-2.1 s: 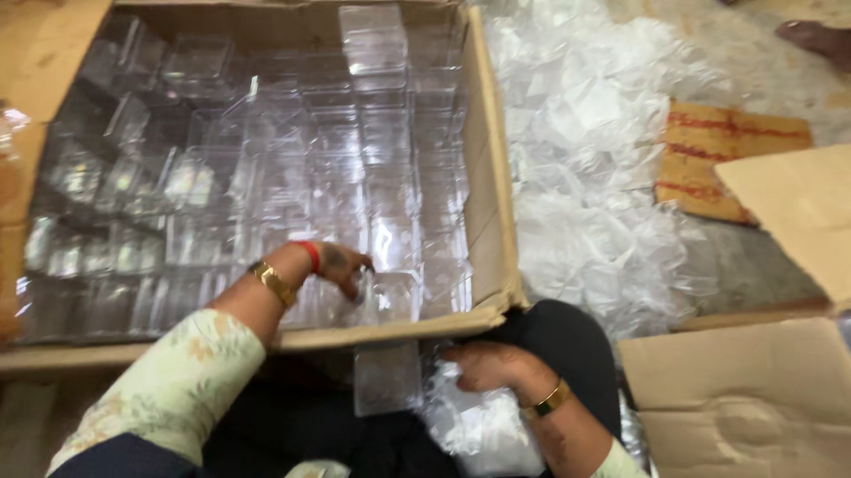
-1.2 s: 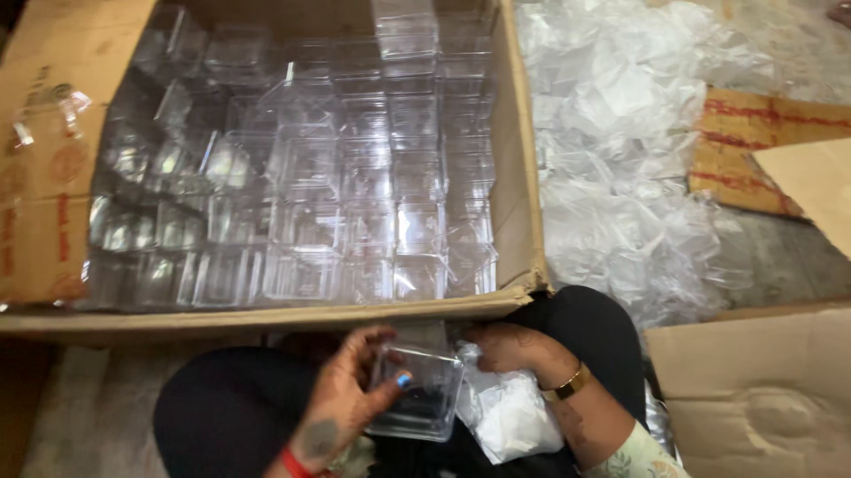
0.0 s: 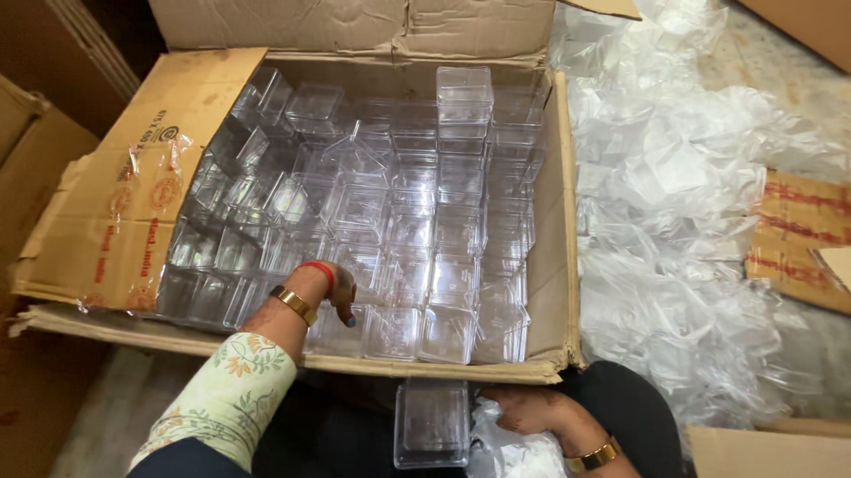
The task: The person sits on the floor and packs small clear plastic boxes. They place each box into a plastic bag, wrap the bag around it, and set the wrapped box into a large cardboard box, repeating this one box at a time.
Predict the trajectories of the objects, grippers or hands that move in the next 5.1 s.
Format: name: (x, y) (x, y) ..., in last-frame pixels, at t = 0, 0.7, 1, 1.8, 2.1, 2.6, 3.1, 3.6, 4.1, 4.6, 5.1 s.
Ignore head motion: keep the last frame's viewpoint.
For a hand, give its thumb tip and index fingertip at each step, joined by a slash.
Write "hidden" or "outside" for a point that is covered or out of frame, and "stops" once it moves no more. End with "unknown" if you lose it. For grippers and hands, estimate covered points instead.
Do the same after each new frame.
clear plastic box: (335, 329) (356, 403) (386, 426) (457, 426) (449, 419) (426, 463) stops
bunch of thin plastic bags: (516, 449) (527, 463) outside outside outside outside outside outside outside (497, 472) outside
left hand: (359, 338)/(349, 312) (324, 335)/(348, 292) (369, 393)/(371, 366) (413, 368)/(430, 362) (424, 368)/(449, 369) (332, 424)/(341, 388) (398, 452)/(415, 448) outside outside/(456, 476) (402, 432)/(410, 409) (359, 475)/(366, 414)
right hand: (498, 423)/(477, 394) (502, 407)/(485, 373) (504, 432)/(483, 387) (489, 452)/(487, 440) (484, 445)/(480, 433) outside/(576, 434) (616, 457)/(615, 432) (551, 458)/(542, 430) (543, 449)/(552, 421) outside (580, 458)/(556, 423)

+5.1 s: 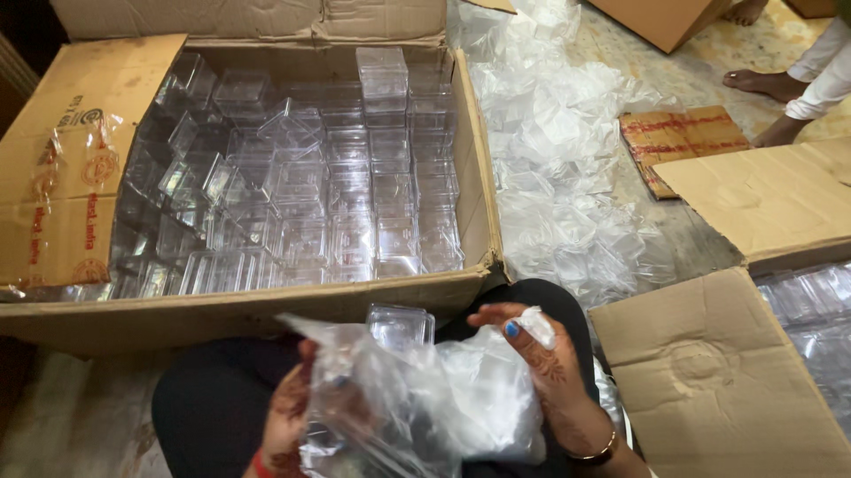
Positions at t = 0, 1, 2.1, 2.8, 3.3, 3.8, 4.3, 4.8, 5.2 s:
bunch of thin plastic bags: (432, 396) (455, 408) (445, 413) (441, 412) (446, 411) (436, 420) (433, 416) (450, 412) (446, 419)
left hand: (338, 400)/(336, 350) (438, 379)/(446, 379) (423, 388)/(426, 372) (417, 372)/(421, 375) (411, 377)/(418, 363) (406, 368)/(413, 367) (390, 365)/(390, 356) (417, 392)/(414, 348) (407, 382)/(411, 366)
right hand: (515, 335)/(495, 320) (458, 394)/(444, 360) (451, 387)/(449, 371) (450, 377)/(444, 358) (457, 364)/(449, 349) (448, 373)/(446, 374) (473, 393)/(449, 366) (468, 385)/(469, 353) (453, 387)/(442, 354)

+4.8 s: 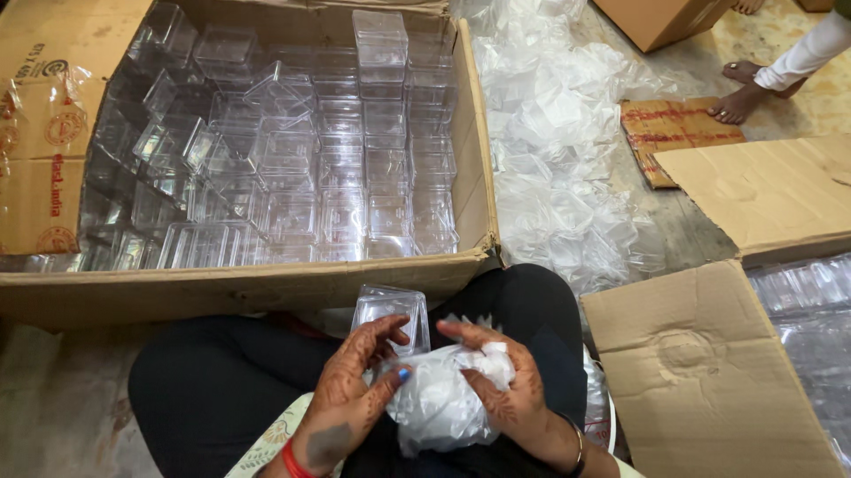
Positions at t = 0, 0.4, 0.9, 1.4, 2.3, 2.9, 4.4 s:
bunch of thin plastic bags: (441, 396) (437, 402) (435, 401) (437, 397) (407, 393) (392, 373) (540, 306)
left hand: (409, 375)/(407, 330) (398, 365)/(403, 348) (407, 363)/(411, 357) (396, 361)/(403, 355) (352, 343)/(353, 335) (352, 315)/(356, 291) (349, 335)/(361, 320)
right hand: (460, 368)/(463, 337) (445, 370)/(434, 337) (449, 372)/(444, 316) (454, 357)/(441, 343) (437, 333)/(437, 319) (443, 322)/(438, 301) (608, 241)/(612, 235)

